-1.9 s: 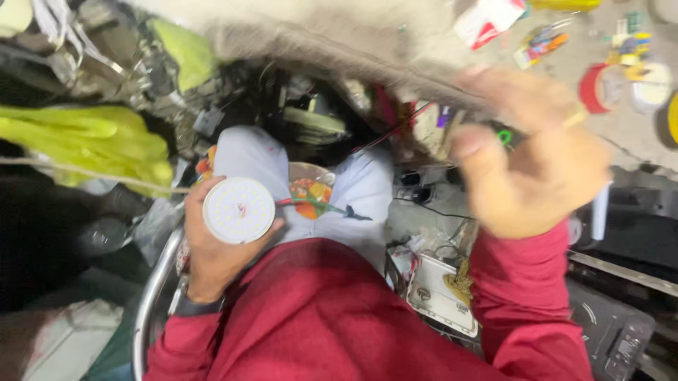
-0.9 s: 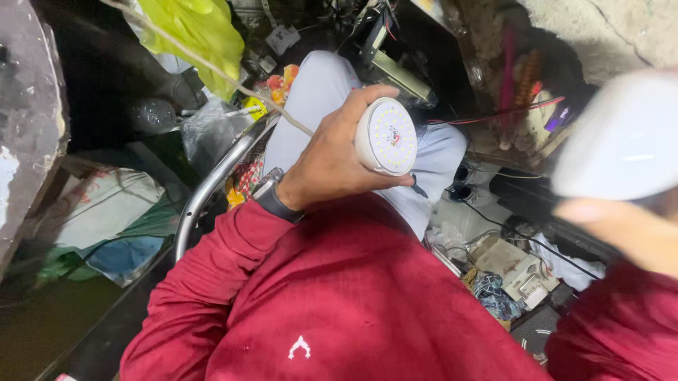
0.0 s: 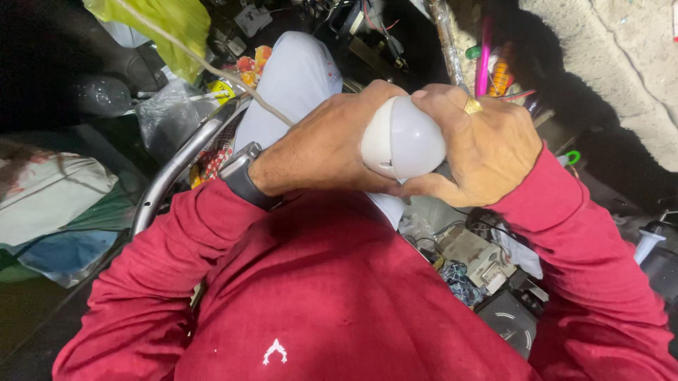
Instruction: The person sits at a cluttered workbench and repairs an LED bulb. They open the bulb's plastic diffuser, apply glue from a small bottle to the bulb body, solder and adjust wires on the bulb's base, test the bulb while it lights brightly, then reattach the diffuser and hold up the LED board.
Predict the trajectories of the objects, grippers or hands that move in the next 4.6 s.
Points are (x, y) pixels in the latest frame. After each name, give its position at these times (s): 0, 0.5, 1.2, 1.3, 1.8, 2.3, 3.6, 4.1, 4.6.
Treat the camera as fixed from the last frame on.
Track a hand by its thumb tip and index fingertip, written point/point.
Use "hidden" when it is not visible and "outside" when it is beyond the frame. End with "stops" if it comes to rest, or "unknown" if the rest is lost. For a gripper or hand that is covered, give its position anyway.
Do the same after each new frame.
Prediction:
white LED bulb body: (376, 143) (410, 152) (378, 110) (372, 136) (365, 124) (361, 105) (356, 98) (342, 93) (369, 90)
frosted bulb diffuser dome: (416, 138) (447, 153) (420, 91) (413, 89) (392, 79) (394, 39) (368, 19) (362, 12) (389, 14)
small white glue bottle: hidden hidden hidden hidden hidden hidden hidden (588, 9) (466, 92)
left hand: (399, 189)/(405, 105) (407, 186)/(420, 113) (407, 147)/(422, 90) (393, 117)/(421, 99) (363, 78)/(402, 87) (336, 17)/(403, 28) (333, 29)/outside outside (362, 30)/outside
right hand: (401, 194)/(423, 94) (429, 205)/(453, 103) (472, 106)/(435, 32) (472, 109)/(428, 36) (400, 131)/(396, 34) (378, 129)/outside outside (561, 55)/(587, 17) (443, 105)/(468, 68)

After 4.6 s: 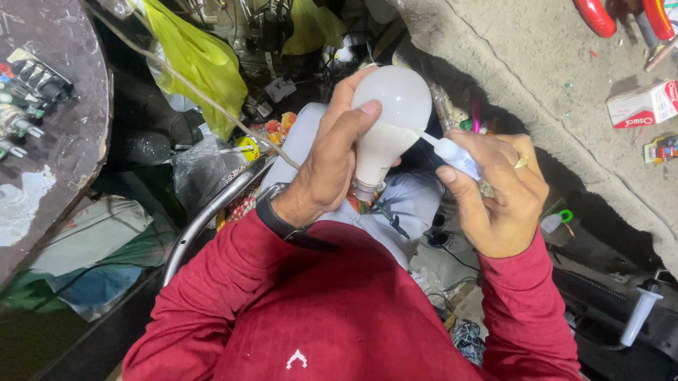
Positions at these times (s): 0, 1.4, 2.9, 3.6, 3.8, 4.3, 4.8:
white LED bulb body: (378, 153) (392, 159) (414, 167) stops
frosted bulb diffuser dome: (394, 98) (397, 115) (415, 125) stops
small white glue bottle: (459, 158) (475, 170) (492, 161) (492, 155) (491, 155) (495, 158) (493, 163)
left hand: (373, 110)/(381, 72) (431, 172)/(372, 88) (454, 189)/(395, 95) (454, 185)/(397, 92) (455, 184)/(397, 91) (453, 185)/(398, 91) (457, 190)/(403, 94)
right hand: (440, 167)/(458, 140) (454, 177)/(479, 156) (488, 168)/(486, 144) (492, 165)/(486, 138) (493, 163)/(485, 136) (493, 168)/(493, 139) (491, 170)/(488, 145)

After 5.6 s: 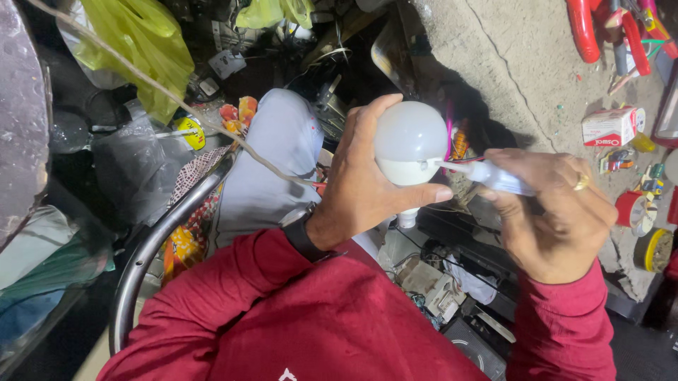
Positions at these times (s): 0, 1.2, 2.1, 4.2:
white LED bulb body: (409, 174) (389, 158) (319, 138) (332, 102)
frosted bulb diffuser dome: (411, 131) (387, 120) (333, 101) (339, 48)
small white glue bottle: (500, 178) (489, 174) (532, 170) hidden
left hand: (444, 196)/(397, 96) (417, 169)/(371, 87) (341, 151)/(341, 56) (364, 119)/(330, 0)
right hand: (487, 182)/(502, 163) (475, 182)/(489, 163) (521, 171)/(554, 156) unknown

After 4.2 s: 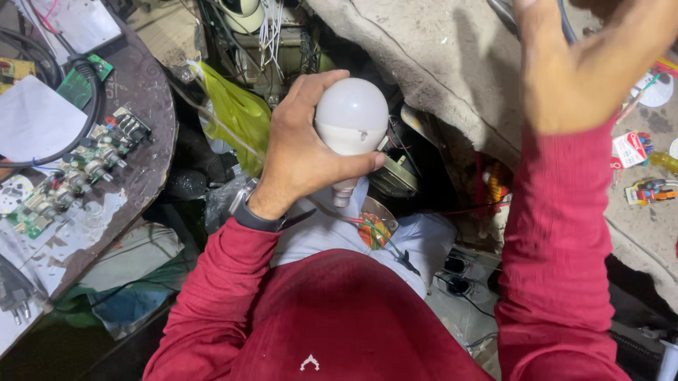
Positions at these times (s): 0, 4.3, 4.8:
white LED bulb body: (350, 143) hidden (495, 26)
frosted bulb diffuser dome: (353, 105) hidden outside
spliced electrical test wire: (387, 241) (359, 223) (349, 218)

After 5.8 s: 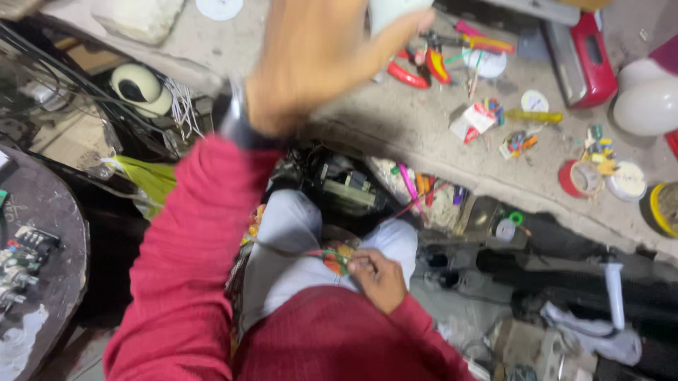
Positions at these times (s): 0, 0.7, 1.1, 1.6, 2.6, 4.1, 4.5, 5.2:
frosted bulb diffuser dome: (400, 6) outside stops
spliced electrical test wire: (318, 254) (344, 259) (306, 275) (326, 212) (270, 220) (129, 157) (116, 164) (391, 137)
left hand: (390, 72)/(374, 47) (335, 269)/(329, 263) (259, 295)/(258, 288) (287, 232)/(291, 229) (290, 209)/(297, 211) (73, 121)/(63, 119) (79, 140)/(58, 135) (371, 97)/(356, 108)
right hand: (353, 267)/(355, 257) (365, 235)/(348, 246) (365, 229)/(353, 232) (324, 233)/(313, 250) (318, 236)/(313, 212) (109, 135)/(109, 141) (112, 147)/(111, 149) (426, 124)/(440, 120)

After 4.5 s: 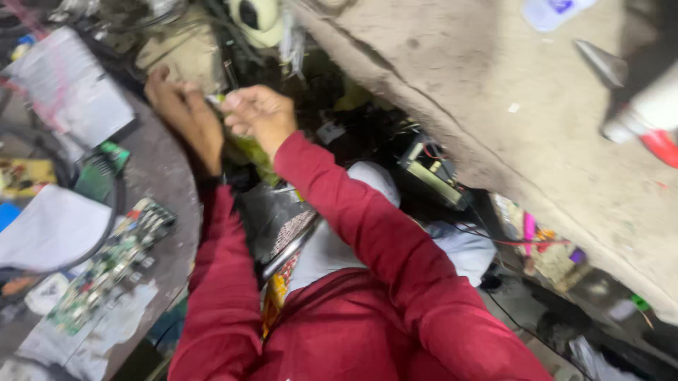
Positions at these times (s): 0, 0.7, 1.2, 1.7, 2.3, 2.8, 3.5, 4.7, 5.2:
spliced electrical test wire: (217, 101) (575, 214) (459, 177) (467, 160) (465, 162) (474, 152) (461, 157) (535, 158) (544, 159)
left hand: (187, 66)/(167, 54) (585, 165)/(551, 167) (537, 119)/(521, 115) (529, 100)/(515, 99) (530, 104)/(516, 108) (528, 103)/(512, 101) (533, 89)/(521, 92) (555, 112)/(533, 113) (558, 108)/(538, 112)
right hand: (217, 83)/(215, 82) (636, 216)/(655, 213) (598, 151)/(607, 150) (585, 155)/(585, 162) (577, 145)/(578, 158) (580, 145)/(581, 160) (587, 141)/(592, 155) (585, 127)/(586, 143) (589, 128)/(590, 139)

